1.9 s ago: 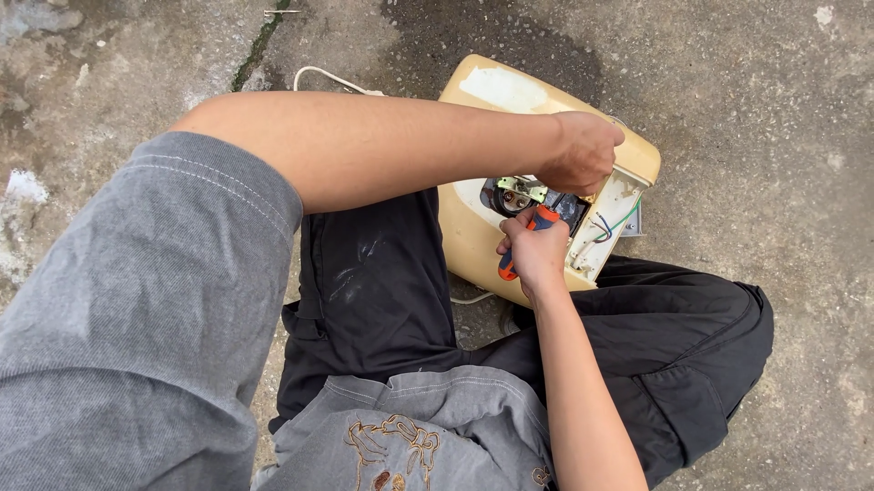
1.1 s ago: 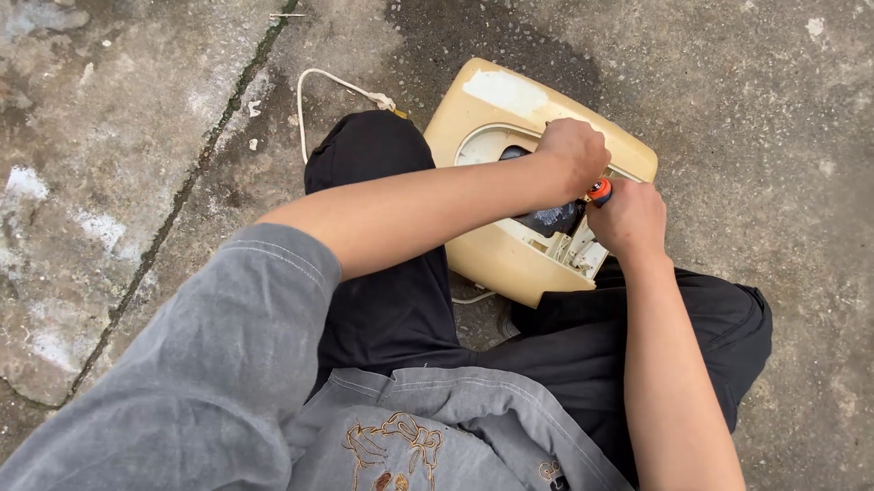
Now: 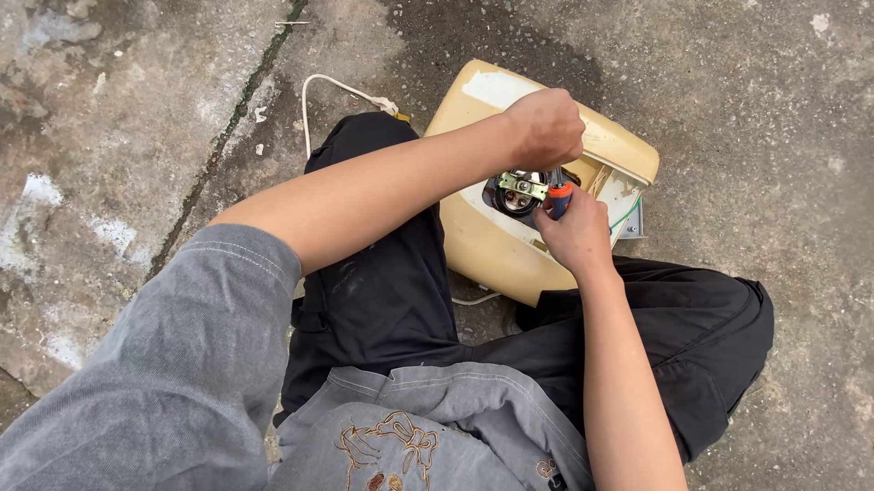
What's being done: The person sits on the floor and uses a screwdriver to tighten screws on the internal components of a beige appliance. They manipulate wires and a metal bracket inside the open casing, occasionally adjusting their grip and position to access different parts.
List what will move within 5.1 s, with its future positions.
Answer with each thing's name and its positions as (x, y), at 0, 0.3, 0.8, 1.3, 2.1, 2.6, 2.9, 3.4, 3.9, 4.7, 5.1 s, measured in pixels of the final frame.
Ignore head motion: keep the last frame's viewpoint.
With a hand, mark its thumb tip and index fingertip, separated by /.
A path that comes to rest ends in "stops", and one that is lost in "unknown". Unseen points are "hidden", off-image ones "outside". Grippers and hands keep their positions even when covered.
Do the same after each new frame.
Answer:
blue and orange screwdriver: (557, 203) (525, 237) (553, 229) (584, 204) (558, 206) (572, 70) (575, 76) (555, 165) (533, 212) (501, 213) (490, 214)
metal combination wrench: hidden hidden hidden hidden hidden (524, 114) (525, 117) (515, 133) (557, 87) (569, 97) (576, 111)
left hand: (561, 145)/(539, 147) (561, 166)/(544, 160) (572, 159)/(560, 156) (598, 148)/(587, 145) (510, 160)/(499, 166) (505, 93)/(491, 101) (507, 94)/(496, 100) (503, 108)/(494, 116) (550, 155)/(526, 148) (534, 157)/(519, 151) (533, 160)/(523, 151)
right hand: (542, 215)/(550, 215) (504, 220)/(514, 229) (531, 227)/(538, 232) (566, 208)/(576, 219) (570, 203)/(564, 216) (548, 175)/(559, 189) (535, 178)/(545, 189) (552, 208)/(578, 194) (507, 234)/(518, 225) (471, 220)/(487, 216) (463, 214)/(478, 208)

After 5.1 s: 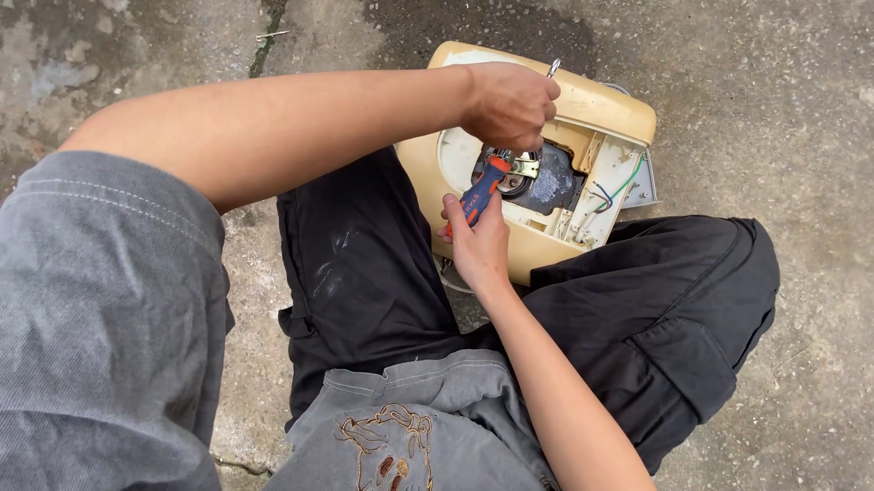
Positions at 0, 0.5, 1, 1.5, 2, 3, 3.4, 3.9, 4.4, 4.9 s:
blue and orange screwdriver: (478, 195) (482, 194) (471, 197) (468, 194) (468, 195) (466, 191) (467, 189) (550, 172) (552, 156) (508, 185)
metal combination wrench: (552, 72) (551, 69) (557, 85) (555, 84) (552, 82) (559, 81) (569, 89) (492, 63) (503, 46) (558, 70)
left hand: (516, 133)/(504, 125) (518, 140)/(497, 130) (522, 150)/(497, 136) (513, 146)/(495, 132) (513, 143)/(492, 136) (515, 138)/(502, 128) (521, 142)/(504, 128) (526, 122)/(514, 119) (537, 107)/(523, 109) (532, 144)/(506, 126)
right hand: (448, 199)/(466, 192) (454, 203)/(467, 204) (442, 200)/(453, 200) (438, 199)/(452, 193) (440, 198)/(450, 199) (438, 192)/(448, 194) (440, 190)/(449, 191) (546, 205)/(555, 195) (551, 183)/(553, 172) (477, 195)/(485, 200)

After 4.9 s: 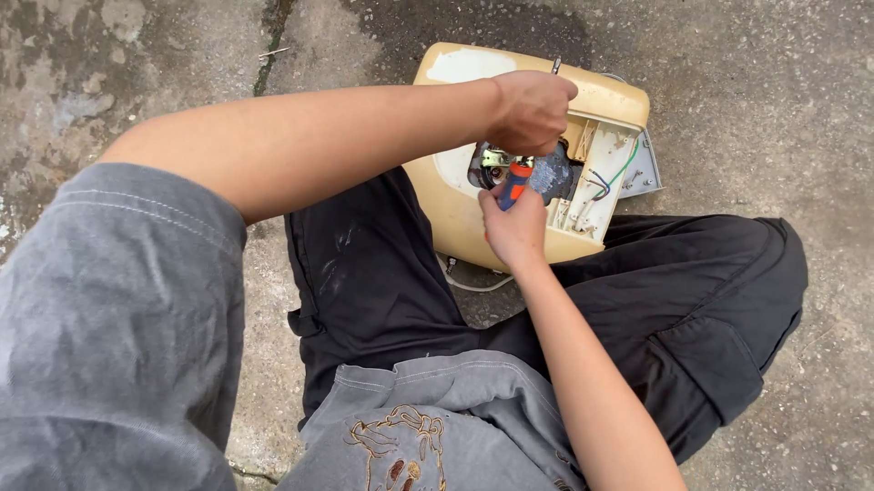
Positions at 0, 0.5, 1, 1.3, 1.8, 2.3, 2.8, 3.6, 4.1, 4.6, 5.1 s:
blue and orange screwdriver: (513, 185) (481, 182) (491, 185) (563, 138) (535, 159) (483, 181) (510, 167) (562, 147) (485, 64) (523, 51) (530, 57)
metal combination wrench: (556, 68) (522, 66) (551, 81) (463, 94) (507, 46) (521, 67) (511, 67) (497, 68) (452, 109) (477, 95) (485, 103)
left hand: (535, 143)/(508, 128) (507, 132)/(481, 132) (522, 138)/(496, 139) (520, 117)/(513, 119) (530, 107)/(511, 109) (504, 130)/(483, 128) (497, 122)/(484, 122) (533, 119)/(526, 121) (431, 99)/(424, 106) (452, 92)/(442, 96) (456, 93)/(454, 99)
right hand: (484, 197)/(491, 202) (456, 192)/(463, 196) (464, 190)/(470, 194) (581, 162)/(570, 150) (532, 174)/(528, 165) (459, 188)/(465, 187) (507, 192)/(506, 181) (550, 160)/(560, 149) (523, 169)/(538, 177) (538, 178)/(545, 181) (542, 174)/(543, 183)

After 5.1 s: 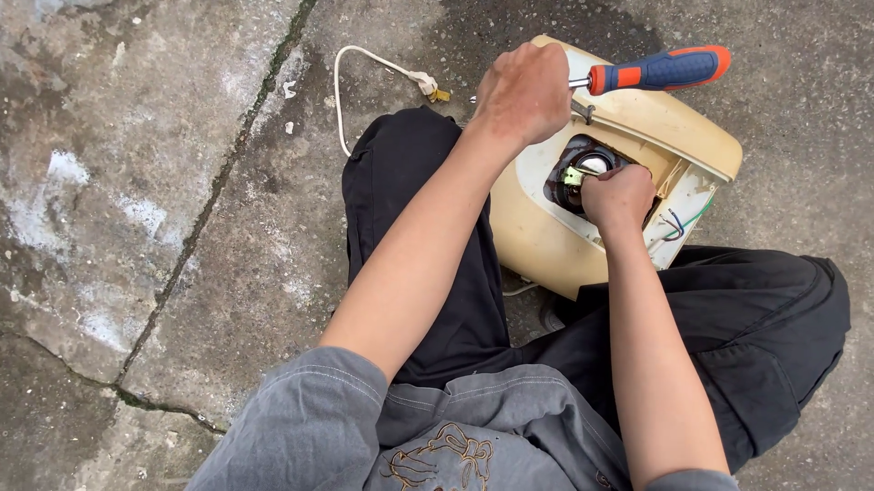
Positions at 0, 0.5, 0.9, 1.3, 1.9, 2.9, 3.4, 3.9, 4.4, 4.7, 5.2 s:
blue and orange screwdriver: (647, 74) (648, 84) (652, 82) (653, 89) (641, 104) (628, 113) (626, 114) (598, 112) (543, 92) (581, 82) (453, 70)
metal combination wrench: (578, 109) (583, 119) (583, 118) (585, 123) (580, 130) (573, 122) (582, 99) (557, 114) (535, 128) (589, 143) (551, 217)
left hand: (548, 89)/(543, 95) (552, 91)/(550, 95) (549, 93)/(548, 96) (549, 97)/(554, 96) (551, 102)/(552, 101) (545, 103)/(542, 106) (537, 107)/(541, 104) (530, 132)/(527, 139) (507, 136)/(500, 146) (546, 150)/(544, 178) (480, 155)/(490, 197)
right hand: (595, 188)/(593, 198) (595, 190)/(594, 198) (593, 187)/(595, 200) (591, 181)/(597, 197) (588, 187)/(594, 198) (588, 190)/(593, 198) (583, 187)/(595, 199) (590, 184)/(588, 182) (583, 174)/(591, 180) (602, 133)/(572, 145) (572, 197)/(539, 214)

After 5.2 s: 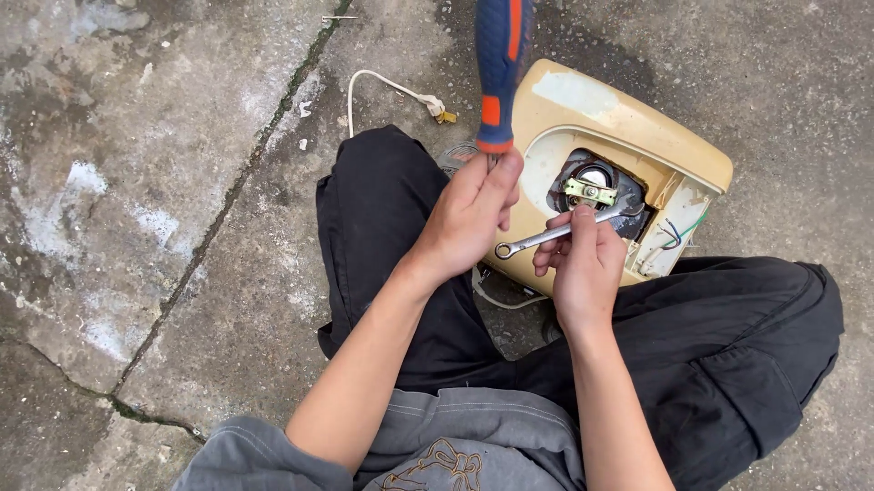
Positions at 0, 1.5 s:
blue and orange screwdriver: (500, 79) (394, 238)
metal combination wrench: (565, 229) (411, 245)
left hand: (516, 160)/(518, 201) (416, 261)/(404, 260)
right hand: (587, 212)/(554, 226) (641, 228)/(646, 205)

